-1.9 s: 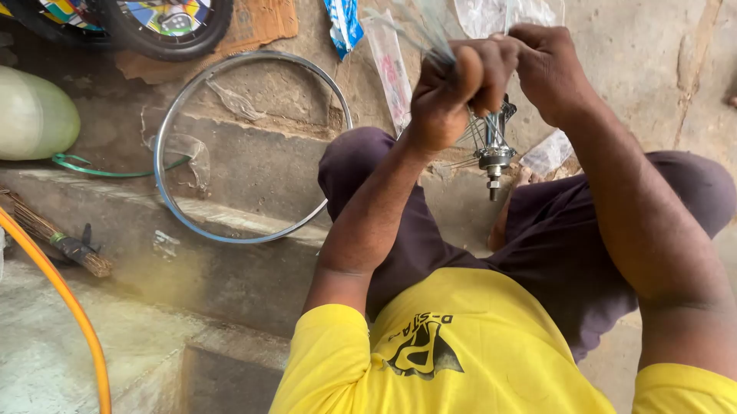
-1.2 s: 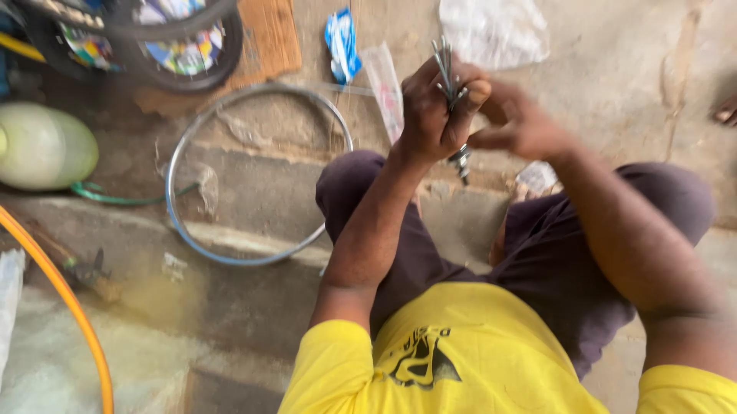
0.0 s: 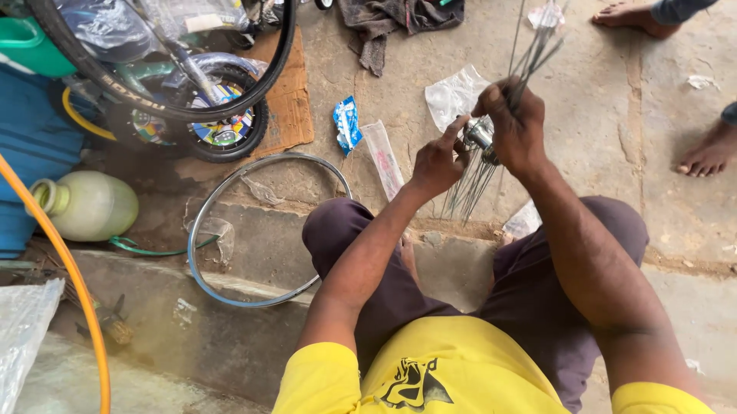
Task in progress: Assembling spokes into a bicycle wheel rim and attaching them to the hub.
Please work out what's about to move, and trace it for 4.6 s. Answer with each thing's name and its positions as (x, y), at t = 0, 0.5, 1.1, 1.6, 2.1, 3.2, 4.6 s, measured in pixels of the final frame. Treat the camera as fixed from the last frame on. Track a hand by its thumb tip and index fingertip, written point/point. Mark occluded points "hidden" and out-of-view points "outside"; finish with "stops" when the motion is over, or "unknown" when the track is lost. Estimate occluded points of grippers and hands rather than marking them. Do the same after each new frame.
bicycle hub with spokes: (481, 138) (503, 138) (510, 131) (516, 129) (467, 165) (489, 156) (388, 136)
left hand: (463, 151)/(463, 112) (465, 142)/(463, 118) (486, 152)/(470, 156) (450, 103)/(439, 120) unknown
right hand: (491, 90)/(485, 102) (568, 72)/(547, 89) (563, 82)/(548, 93) (554, 83)/(531, 86) (491, 99)/(482, 119) (507, 87)/(490, 83) (404, 178)/(405, 155)

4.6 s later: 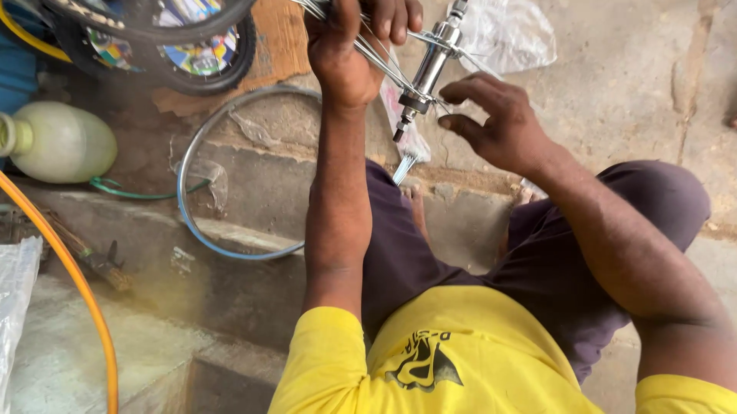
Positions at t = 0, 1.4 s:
bicycle hub with spokes: (430, 69) (470, 137)
left hand: (341, 5)/(372, 26) (504, 46)/(535, 20)
right hand: (440, 123)/(444, 95) (515, 47)/(502, 41)

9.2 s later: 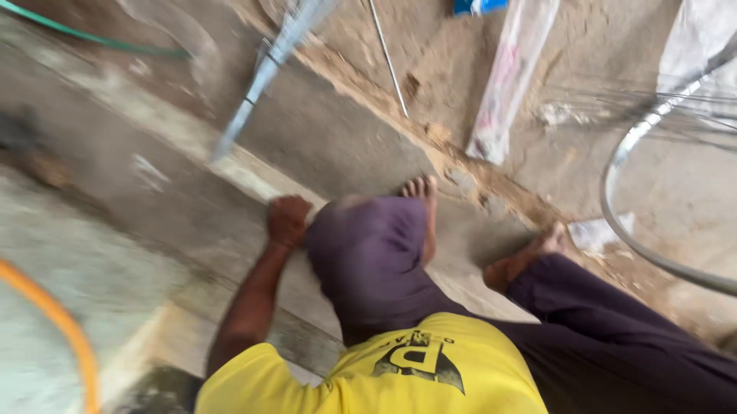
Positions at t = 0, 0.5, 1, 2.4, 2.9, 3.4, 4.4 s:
bicycle hub with spokes: hidden hidden hidden outside outside outside (616, 397)
chrome wheel rim: hidden hidden hidden hidden hidden (644, 280) outside
left hand: (320, 223)/(307, 215) (310, 197)/(307, 194) (259, 137)/(259, 143) unknown

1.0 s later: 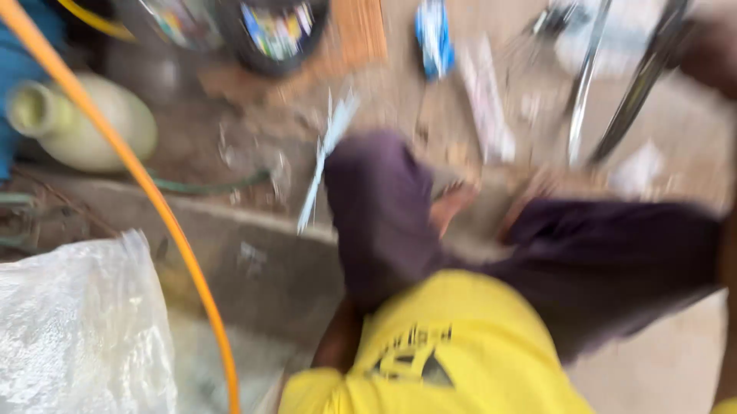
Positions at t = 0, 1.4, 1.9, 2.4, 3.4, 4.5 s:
bicycle hub with spokes: hidden (690, 110) outside outside (681, 222) (681, 222)
chrome wheel rim: hidden hidden hidden (570, 101) (634, 60) (590, 53)

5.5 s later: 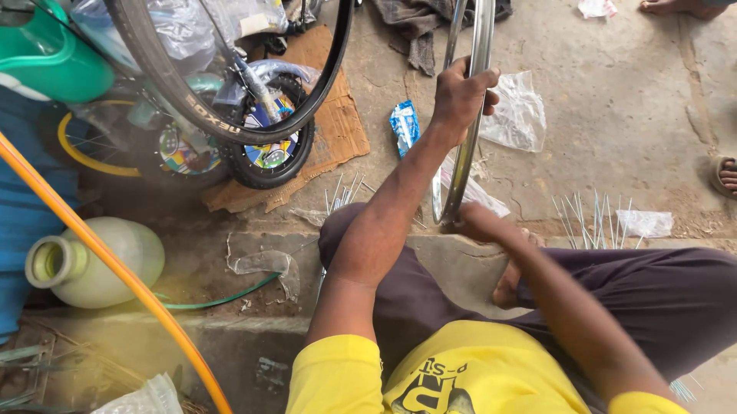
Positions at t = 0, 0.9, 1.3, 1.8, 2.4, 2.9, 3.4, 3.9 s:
right hand: (448, 225)/(451, 218) (447, 207)/(453, 208) (432, 218)/(439, 211) (467, 181)/(463, 179) (474, 158)/(470, 156) (434, 208)/(446, 211) (430, 215)/(439, 209) (451, 204)/(452, 197)

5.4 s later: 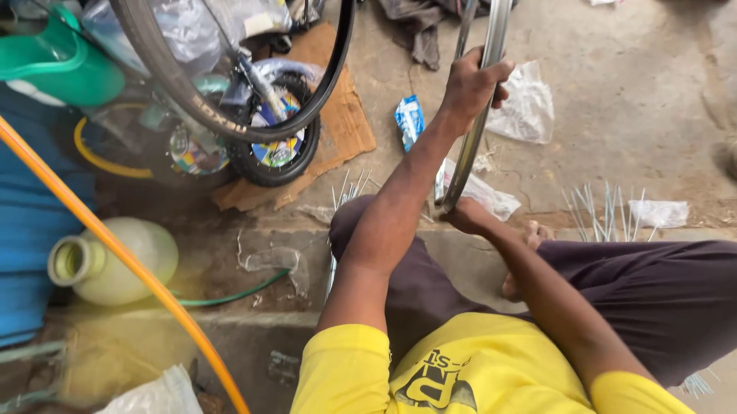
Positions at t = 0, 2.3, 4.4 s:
chrome wheel rim: (478, 92) (406, 138) hidden
left hand: (508, 61)/(502, 60) (334, 122)/(324, 118) unknown

